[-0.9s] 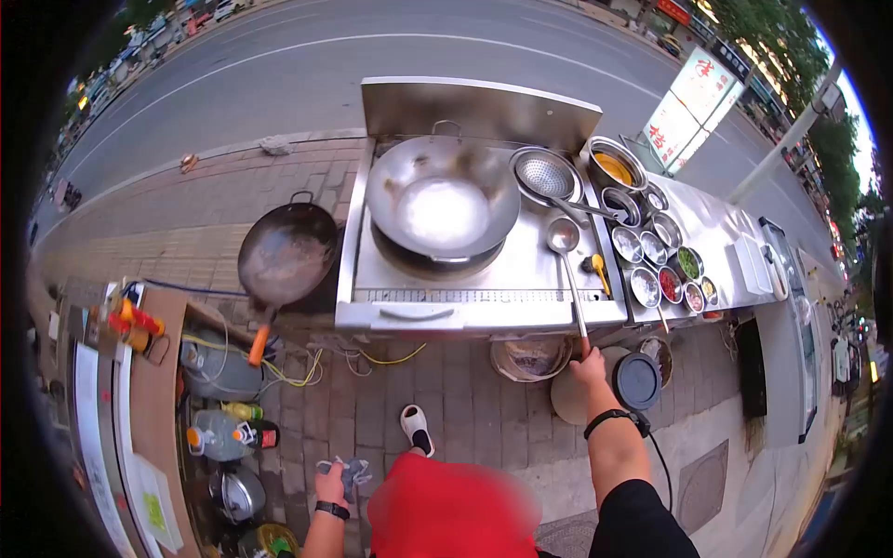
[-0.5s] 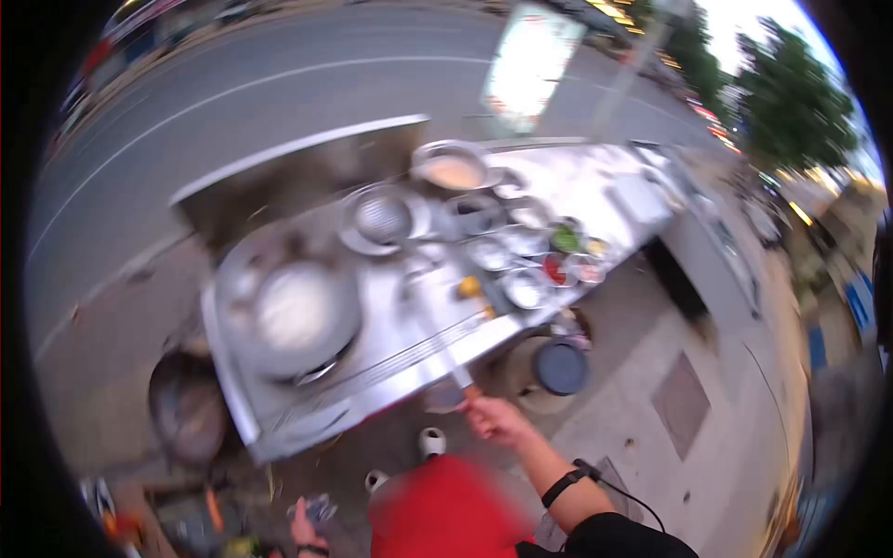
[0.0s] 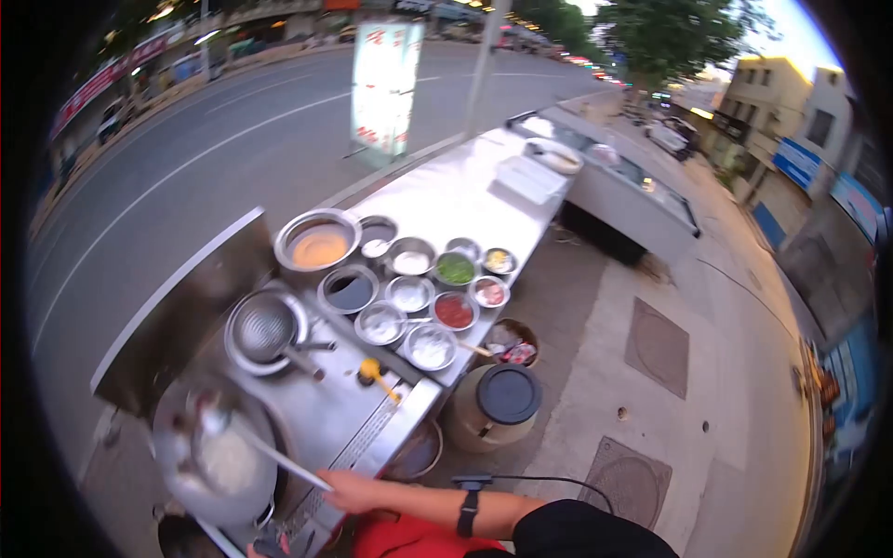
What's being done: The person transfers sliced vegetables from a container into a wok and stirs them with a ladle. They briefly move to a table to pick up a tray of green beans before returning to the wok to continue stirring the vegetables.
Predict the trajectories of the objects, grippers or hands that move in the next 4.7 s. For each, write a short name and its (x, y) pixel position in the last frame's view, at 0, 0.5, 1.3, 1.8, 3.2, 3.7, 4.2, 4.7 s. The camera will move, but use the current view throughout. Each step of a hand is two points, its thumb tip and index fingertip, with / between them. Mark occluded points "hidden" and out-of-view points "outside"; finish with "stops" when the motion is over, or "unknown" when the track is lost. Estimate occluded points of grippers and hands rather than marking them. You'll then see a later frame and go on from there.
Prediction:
long steel ladle with wooden grip: (265, 449) (266, 487) (239, 488) (243, 487) (230, 471) (287, 377) (376, 325) (319, 361)
gray cloth: (275, 538) (258, 527) outside outside outside (320, 445) (305, 371) (305, 463)
perforated steel skimmer: (266, 329) (266, 329) (266, 329) (266, 329) (266, 329) (266, 329) (266, 331) (239, 336)
left hand: (255, 539)/(264, 532) (240, 519)/(246, 517) outside outside outside (304, 440)/(314, 427) (289, 365)/(297, 364) (327, 460)/(316, 459)
right hand: (320, 491)/(316, 479) (322, 501)/(315, 492) (265, 506)/(267, 508) (301, 518)/(287, 501) (279, 503)/(263, 484) (351, 448)/(344, 427) (442, 382)/(427, 368) (403, 403)/(382, 379)

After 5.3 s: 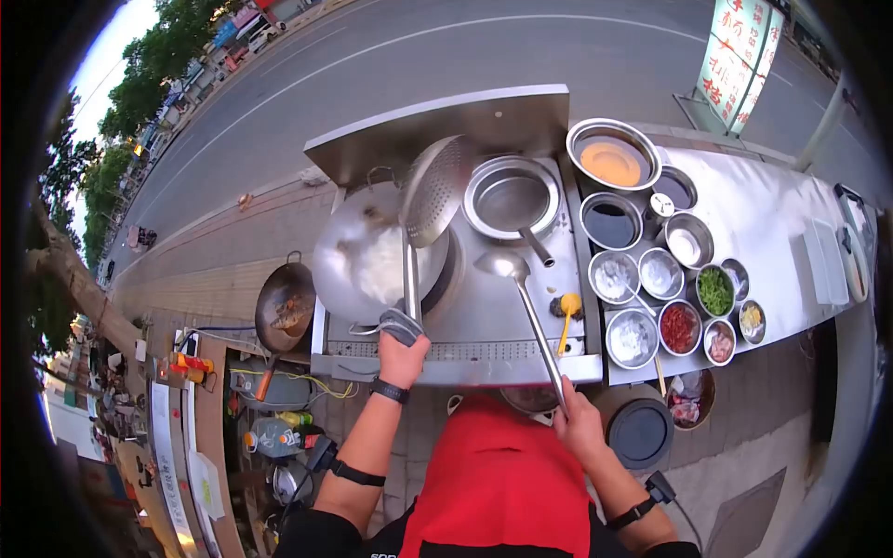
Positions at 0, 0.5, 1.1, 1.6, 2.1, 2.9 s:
long steel ladle with wooden grip: (532, 318) (593, 347) (436, 306) (378, 297) (374, 298) (367, 329)
gray cloth: (399, 326) (506, 261) (427, 395) (354, 448) (345, 447) (340, 436)
perforated steel skimmer: (431, 194) (510, 199) (505, 192) stops
left hand: (418, 334)/(416, 325) (491, 248)/(502, 253) (421, 377)/(435, 378) (347, 439)/(347, 447) (343, 439)/(345, 449) (341, 430)/(340, 439)
right hand: (560, 412)/(566, 378) (598, 471)/(609, 444) (484, 394)/(482, 359) (403, 348)/(401, 321) (372, 317)/(374, 316) (382, 378)/(389, 351)

